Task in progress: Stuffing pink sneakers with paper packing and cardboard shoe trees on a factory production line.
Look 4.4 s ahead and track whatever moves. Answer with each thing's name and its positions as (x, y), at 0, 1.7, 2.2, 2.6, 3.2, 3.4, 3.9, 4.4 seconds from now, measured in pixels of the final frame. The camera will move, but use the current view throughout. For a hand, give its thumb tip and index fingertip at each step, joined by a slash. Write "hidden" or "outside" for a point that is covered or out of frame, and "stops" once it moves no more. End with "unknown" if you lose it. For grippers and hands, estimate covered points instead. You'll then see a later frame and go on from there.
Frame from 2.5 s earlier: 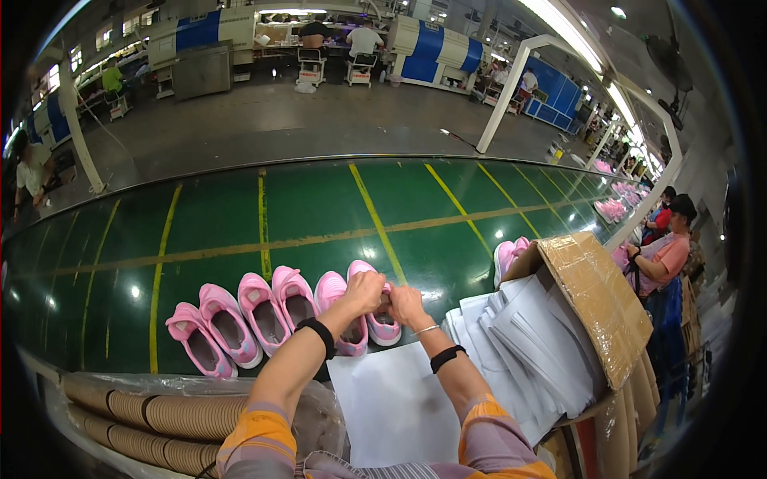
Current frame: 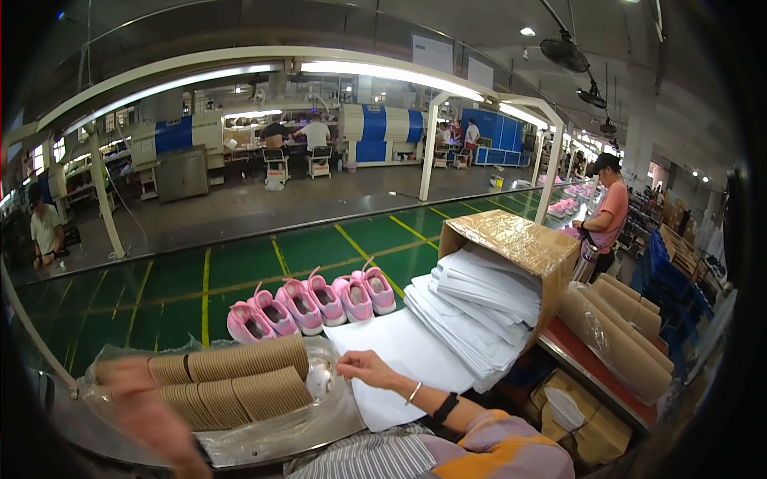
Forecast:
brown cardboard shoe tree: hidden (316, 340) (320, 362) (311, 366) (306, 352) (307, 353) (316, 356) (356, 304)
white paper sheet: (401, 363) (395, 374) (391, 378) (391, 380) (388, 383) (386, 384) (364, 400) (368, 352)
left hand: (231, 385)/(217, 371) (344, 374)/(306, 343) (339, 387)/(308, 363) (330, 379)/(316, 375) (324, 365)/(312, 357) (324, 365)/(312, 362) (334, 369)/(321, 366) (369, 352)/(364, 323)
right hand: (343, 366)/(341, 367) (352, 385)/(353, 360) (353, 384)/(360, 379) (348, 393)/(350, 389) (341, 409)/(344, 376) (350, 402)/(348, 389) (363, 382)/(361, 378) (350, 322)/(348, 271)

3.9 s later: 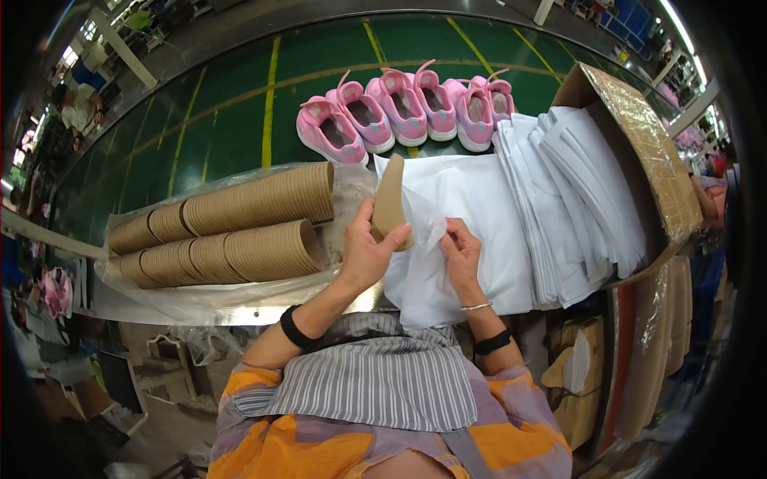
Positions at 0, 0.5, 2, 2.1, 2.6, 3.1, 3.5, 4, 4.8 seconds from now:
pink sneaker: (435, 104) (435, 104) (435, 104) (438, 95) (442, 111) (429, 88) (401, 103) (389, 104) (389, 104)
pink sneaker: (472, 116) (472, 116) (472, 116) (472, 116) (472, 116) (474, 101) (491, 67) stops
brown cardboard shoe tree: (389, 200) (468, 146) (472, 85) (464, 97) (443, 110) (423, 108) (405, 106) (406, 101) (408, 91)
white paper sheet: (429, 245) (456, 204) (472, 84) (464, 96) (443, 110) (423, 108) (405, 106) (406, 101) (408, 91)
left hand: (409, 225)/(393, 214) (465, 222)/(469, 175) (429, 51)/(424, 45) (430, 61)/(424, 53) (432, 83)/(430, 83) (445, 101)/(446, 96) (398, 132)/(393, 130) (402, 22)/(408, 27) (295, 216)/(293, 166)
right hand: (437, 235)/(436, 229) (455, 176)/(470, 95) (479, 92)/(493, 72) (472, 99)/(484, 77) (437, 109)/(438, 81) (474, 139)/(475, 135) (435, 105)/(436, 95) (320, 167)/(320, 164) (307, 206)/(308, 207)

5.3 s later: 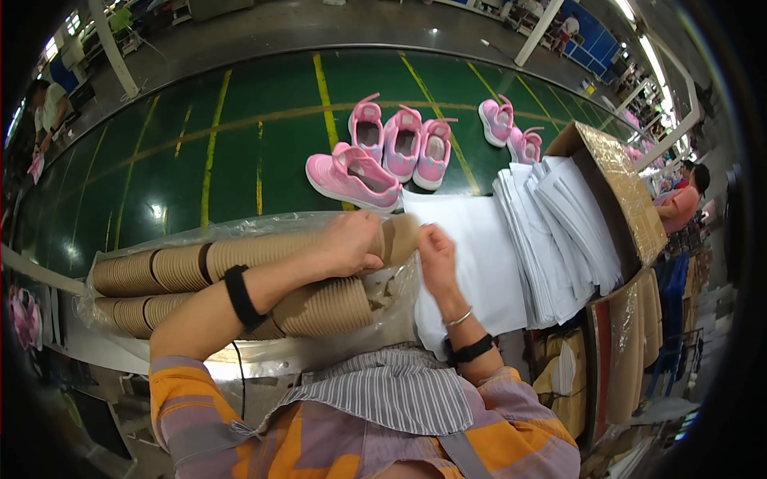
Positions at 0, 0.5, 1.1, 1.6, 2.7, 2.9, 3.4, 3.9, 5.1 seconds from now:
brown cardboard shoe tree: (398, 239) (417, 180) (437, 213) (450, 212) (426, 230) (423, 232) (425, 240) (421, 270) (500, 201)
white paper sheet: (470, 266) (470, 266) (462, 273) (462, 277) (460, 276) (457, 278) (459, 277) (451, 282) (476, 234)
left hand: (379, 265)/(372, 225) (418, 197)/(408, 177) (438, 223)/(429, 201) (444, 226)/(442, 192) (427, 244)/(408, 202) (425, 244)/(403, 204) (426, 253)/(404, 208) (420, 280)/(411, 246) (485, 256)/(490, 231)
right hand: (417, 233)/(416, 238) (423, 249)/(435, 221) (423, 264)/(434, 240) (427, 269)/(427, 254) (412, 291)/(417, 274) (410, 292)/(413, 283) (432, 277)/(429, 272) (474, 264)/(474, 261) (487, 228)/(509, 198)

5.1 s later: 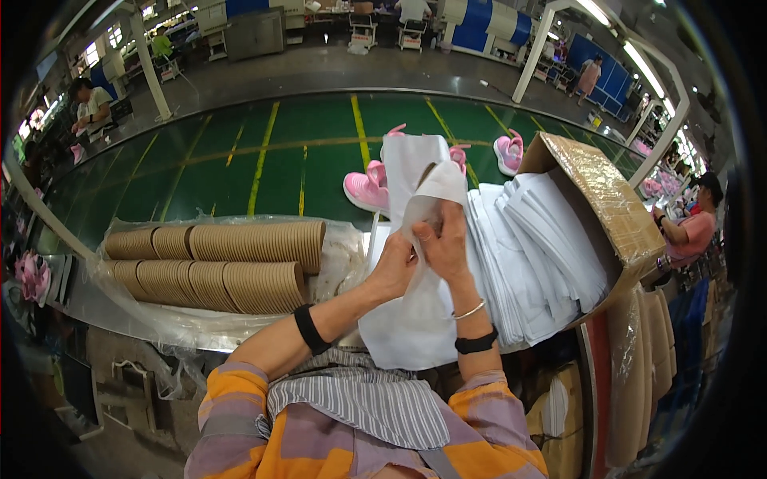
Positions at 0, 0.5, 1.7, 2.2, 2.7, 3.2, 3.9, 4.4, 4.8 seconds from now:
pink sneaker: (368, 190) (368, 190) (368, 190) (368, 190) (368, 190) (368, 190) (362, 158) (247, 187) (247, 187)
pink sneaker: (394, 135) (394, 135) (394, 135) (394, 135) (394, 135) (394, 135) (407, 142) (381, 150) (277, 172)
pink sneaker: (405, 157) (405, 157) (431, 165) (414, 190) (428, 189) (432, 192) (438, 177) stops
brown cardboard shoe tree: (431, 198) (515, 168) (394, 128) (439, 164) (433, 189) (436, 196) hidden hidden hidden
white paper sheet: (419, 234) (487, 168) (394, 128) (439, 164) (433, 189) (436, 196) hidden hidden hidden
left hand: (426, 253)/(431, 229) (472, 182)/(483, 175) (395, 128)/(394, 118) (429, 162)/(423, 153) (417, 195)/(413, 194) (425, 201)/(419, 192) (406, 218)/(399, 215) (395, 161)/(390, 158) (413, 140)/(409, 131)
right hand: (416, 220)/(434, 190) (484, 161)/(556, 146) (418, 195)/(424, 177) (437, 181)/(452, 165) (436, 200)/(445, 185) (431, 205)/(449, 189) (411, 179)/(415, 161) (385, 190)/(392, 181) (312, 176)/(303, 180)

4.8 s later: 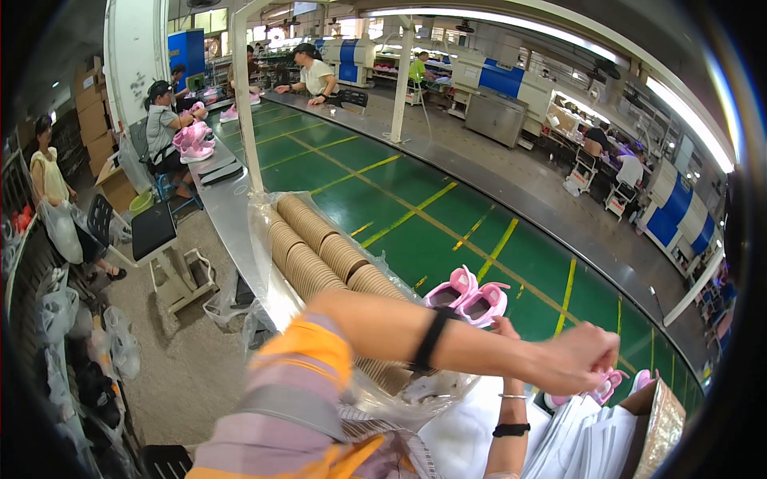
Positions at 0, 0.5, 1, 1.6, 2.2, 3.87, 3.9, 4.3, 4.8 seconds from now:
brown cardboard shoe tree: hidden (401, 373) (409, 377) (448, 394) (427, 402) (434, 356) (437, 353) (471, 316) (500, 292)
white paper sheet: (473, 431) (473, 431) (473, 431) (493, 431) (486, 419) (461, 388) (463, 384) (457, 354) (471, 263)
left hand: (592, 376)/(595, 367) (401, 390)/(422, 361) (398, 396)/(426, 358) (449, 412)/(456, 396) (421, 420)/(436, 415) (433, 378)/(441, 353) (437, 377)/(445, 350) (427, 401)/(459, 380) (474, 287)/(503, 282)
right hand: (506, 332)/(494, 326) (411, 382)/(417, 381) (421, 391)/(425, 391) (457, 415)/(472, 402) (433, 418)/(450, 404) (477, 394)/(479, 382) (475, 391)/(479, 378) (471, 338)/(505, 295) (508, 303)/(565, 298)

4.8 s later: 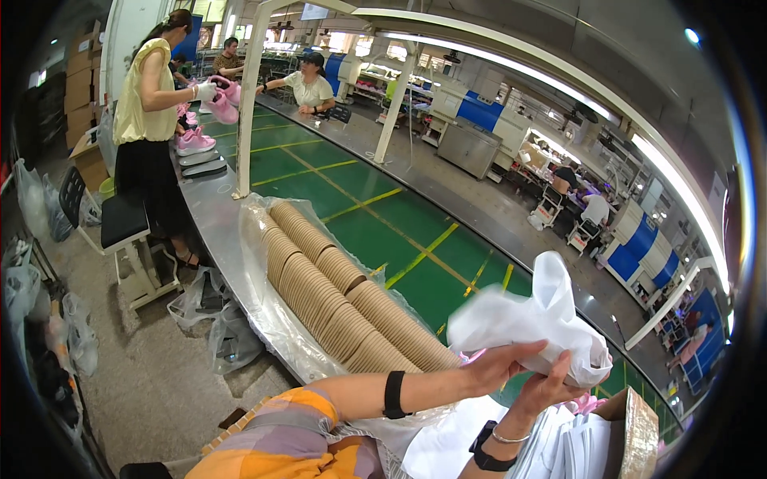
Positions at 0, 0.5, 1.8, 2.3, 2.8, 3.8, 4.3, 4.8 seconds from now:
pink sneaker: (494, 355) (494, 355) (498, 371) (495, 368) (461, 357) (475, 337) stops
brown cardboard shoe tree: (563, 347) (527, 344) (505, 367) hidden hidden (480, 334) stops
white paper sheet: (533, 323) (527, 344) (505, 368) hidden hidden (480, 334) stops
brown cardboard shoe tree: hidden hidden hidden hidden hidden (428, 354) (423, 352) (446, 364)
left hand: (540, 344)/(550, 336) (541, 339)/(543, 317) (507, 362)/(511, 355) (500, 367)/(512, 348) (505, 343)/(526, 323) (414, 370)/(441, 349) (408, 362)/(432, 343) (404, 365)/(435, 333)
right hand: (566, 354)/(596, 347) (537, 344)/(544, 345) (498, 371)/(519, 366) (492, 374)/(508, 364) (467, 344)/(481, 332) (436, 354)/(429, 362) (424, 353)/(419, 361) (478, 376)/(472, 370)

